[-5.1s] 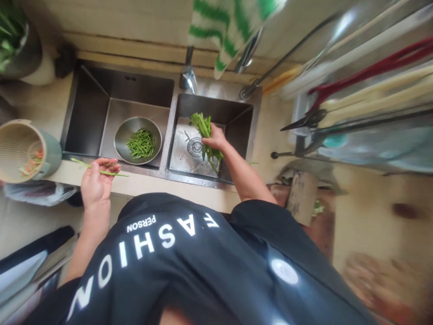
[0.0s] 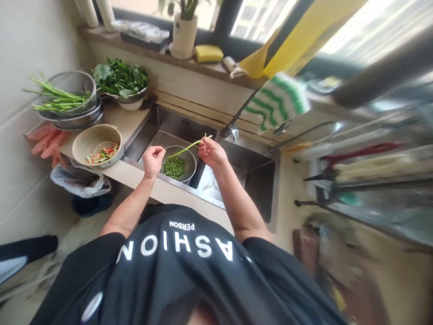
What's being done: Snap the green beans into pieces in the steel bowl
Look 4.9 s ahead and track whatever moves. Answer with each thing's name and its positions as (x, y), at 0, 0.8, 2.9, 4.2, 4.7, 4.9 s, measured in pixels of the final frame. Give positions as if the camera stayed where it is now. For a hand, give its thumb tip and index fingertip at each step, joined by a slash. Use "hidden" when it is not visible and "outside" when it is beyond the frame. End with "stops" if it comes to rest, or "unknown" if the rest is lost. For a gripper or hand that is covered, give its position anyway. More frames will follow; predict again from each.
single green stalk: (185, 149) (203, 162) (214, 138) (182, 142) stops
left hand: (167, 151)/(165, 150) (201, 165)/(200, 164) (212, 151)/(211, 146) (185, 154)/(180, 148) stops
right hand: (200, 136)/(203, 140) (207, 158)/(205, 160) (214, 151)/(209, 155) (186, 154)/(184, 157) stops

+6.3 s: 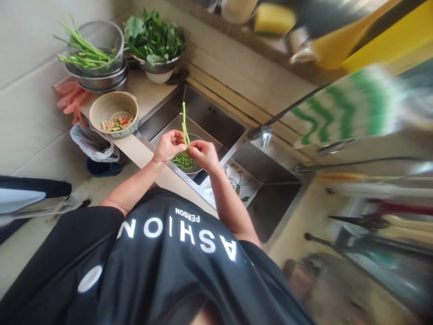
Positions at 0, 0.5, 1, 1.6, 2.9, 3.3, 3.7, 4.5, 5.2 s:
single green stalk: (185, 127) (184, 127) (185, 131) (185, 131) (181, 142) (199, 134) (197, 148) (191, 145) (209, 151)
left hand: (187, 148)/(183, 138) (186, 149)/(181, 138) (188, 152)/(184, 142) (188, 151)/(183, 141) (182, 149)/(181, 147) (187, 158)/(187, 162) (195, 156)/(192, 159) (197, 141)/(192, 143) (185, 146)/(187, 148)
right hand: (189, 149)/(187, 151) (188, 151)/(186, 154) (192, 150)/(190, 153) (194, 154)/(193, 155) (226, 138)/(223, 138) (202, 152)/(196, 151) (197, 155)/(198, 160) (193, 151)/(190, 153) (210, 148)/(207, 151)

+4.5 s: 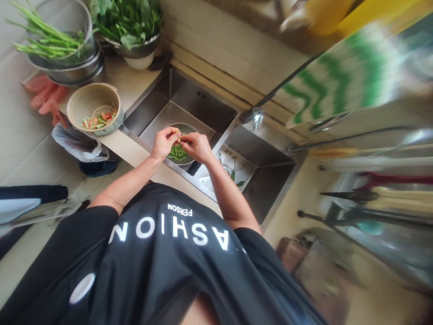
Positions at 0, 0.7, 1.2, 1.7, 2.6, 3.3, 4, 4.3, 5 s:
single green stalk: (179, 136) (199, 141) (182, 132) (182, 136) (175, 132) (181, 132) hidden hidden hidden
left hand: (184, 131)/(180, 134) (175, 138)/(177, 140) (178, 135)/(177, 139) (181, 139)/(177, 145) (180, 122)/(177, 131) (179, 126)/(177, 132) (177, 127)/(175, 127) (175, 131)/(174, 131) (182, 143)/(179, 139)
right hand: (181, 142)/(178, 145) (198, 137)/(196, 141) (194, 136)/(191, 136) (185, 138)/(182, 141) (185, 144)/(181, 146) (186, 134)/(183, 135) (182, 136)/(179, 127) (207, 137)/(202, 134) (240, 164)/(238, 163)

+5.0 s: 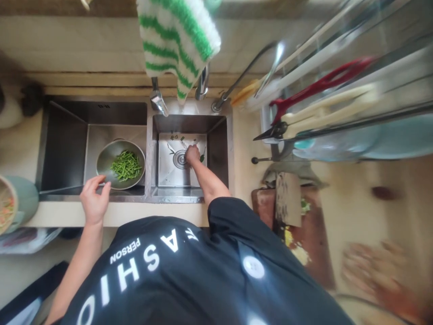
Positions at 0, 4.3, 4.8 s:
right hand: (191, 148)/(190, 147) (163, 160)/(158, 156) (144, 157)/(151, 147)

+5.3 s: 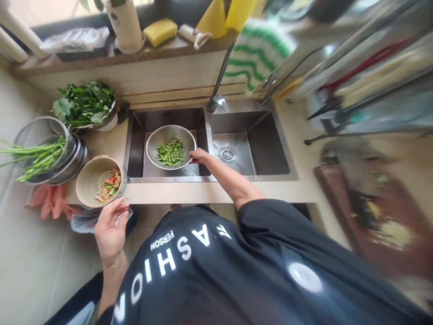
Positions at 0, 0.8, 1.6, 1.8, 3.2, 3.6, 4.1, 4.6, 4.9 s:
steel bowl of snapped green pieces: (171, 147) (337, 246) outside outside outside outside outside outside outside
left hand: (128, 211)/(121, 200) (225, 210)/(219, 201) outside outside outside outside outside outside outside
right hand: (190, 155)/(189, 155) (327, 288)/(318, 281) outside outside unknown

